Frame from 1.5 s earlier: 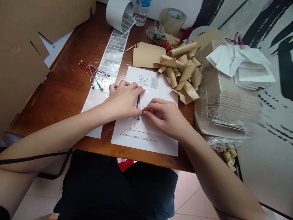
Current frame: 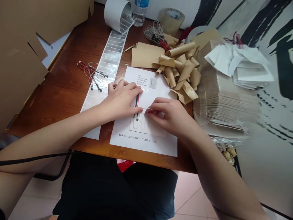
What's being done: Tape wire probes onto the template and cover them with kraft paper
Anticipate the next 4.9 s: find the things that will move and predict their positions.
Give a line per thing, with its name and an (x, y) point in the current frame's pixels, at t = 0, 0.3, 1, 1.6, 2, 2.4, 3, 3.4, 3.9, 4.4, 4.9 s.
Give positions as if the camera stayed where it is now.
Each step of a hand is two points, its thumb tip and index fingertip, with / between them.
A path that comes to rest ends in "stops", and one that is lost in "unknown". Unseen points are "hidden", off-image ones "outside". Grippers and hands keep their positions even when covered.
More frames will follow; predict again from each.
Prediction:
right hand: (149, 113)/(146, 117) (149, 113)/(146, 117) (151, 112)/(146, 116) (149, 113)/(142, 118) (149, 113)/(142, 118) (150, 114)/(143, 118) (154, 112)/(146, 117) (157, 111)/(147, 115) stops

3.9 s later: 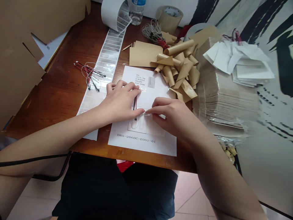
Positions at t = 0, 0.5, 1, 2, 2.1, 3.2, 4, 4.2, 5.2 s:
right hand: (154, 111)/(144, 117) (155, 111)/(147, 114) (155, 111)/(147, 115) (153, 113)/(148, 121) (153, 114)/(148, 120) (155, 111)/(154, 117) (150, 122)/(149, 130) (150, 122)/(150, 133) (149, 125)/(151, 132)

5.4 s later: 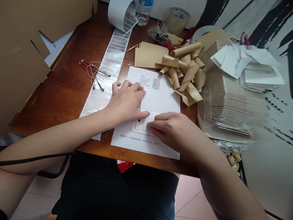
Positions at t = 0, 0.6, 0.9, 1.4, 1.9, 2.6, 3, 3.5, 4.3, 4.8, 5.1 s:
left hand: (148, 112)/(145, 98) (148, 111)/(145, 97) (149, 113)/(144, 97) (150, 114)/(145, 98) (150, 114)/(144, 97) (150, 114)/(145, 98) (150, 114)/(145, 98) (150, 105)/(144, 98) (145, 113)/(145, 97) (144, 112)/(144, 96) (144, 116)/(145, 96)
right hand: (152, 126)/(155, 135) (155, 127)/(158, 135) (156, 127)/(159, 135) (157, 125)/(159, 135) (152, 129)/(148, 132) (150, 130)/(146, 137) (150, 130)/(145, 132) (150, 130)/(146, 132) (151, 130)/(149, 133) (146, 123)/(147, 122) (162, 119)/(159, 125)

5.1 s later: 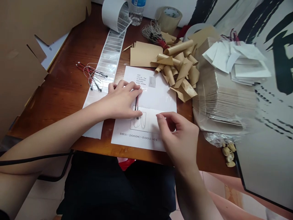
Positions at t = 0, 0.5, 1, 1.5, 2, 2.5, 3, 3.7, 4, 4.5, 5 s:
right hand: (159, 115)/(156, 121) (144, 124)/(143, 123) (146, 125)/(143, 126) (148, 125)/(146, 129) (144, 115)/(142, 116) (145, 118)/(145, 118) (146, 119)/(145, 125) (147, 127)/(147, 132) (148, 126)/(145, 128) (146, 124)/(142, 119) (148, 120)/(144, 120)

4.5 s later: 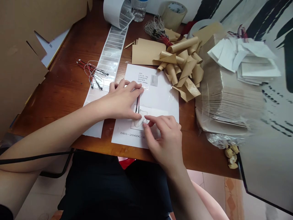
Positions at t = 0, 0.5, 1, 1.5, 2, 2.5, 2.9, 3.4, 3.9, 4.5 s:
left hand: (141, 116)/(144, 92) (142, 116)/(144, 91) (140, 116)/(148, 109) (141, 116)/(144, 117) (143, 116)/(145, 124) (143, 118)/(143, 126) (143, 118)/(143, 126) (140, 117)/(143, 127) (139, 122)/(139, 127) (137, 120)/(136, 125)
right hand: (147, 124)/(143, 118) (149, 120)/(146, 120) (152, 124)/(152, 126) (154, 131)/(153, 133) (150, 130)/(148, 131) (147, 130)/(147, 133) (147, 130)/(147, 133) (145, 131)/(144, 133) (146, 131)/(144, 133) (148, 133)/(150, 136)

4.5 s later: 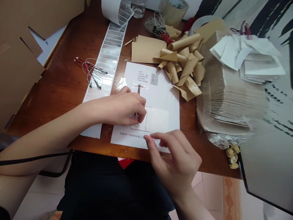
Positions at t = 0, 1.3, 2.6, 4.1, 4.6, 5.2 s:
right hand: (148, 134)/(150, 137) (156, 134)/(150, 132) (155, 133)/(146, 127) (154, 132)/(145, 131) (157, 133)/(147, 128) (154, 133)/(143, 130)

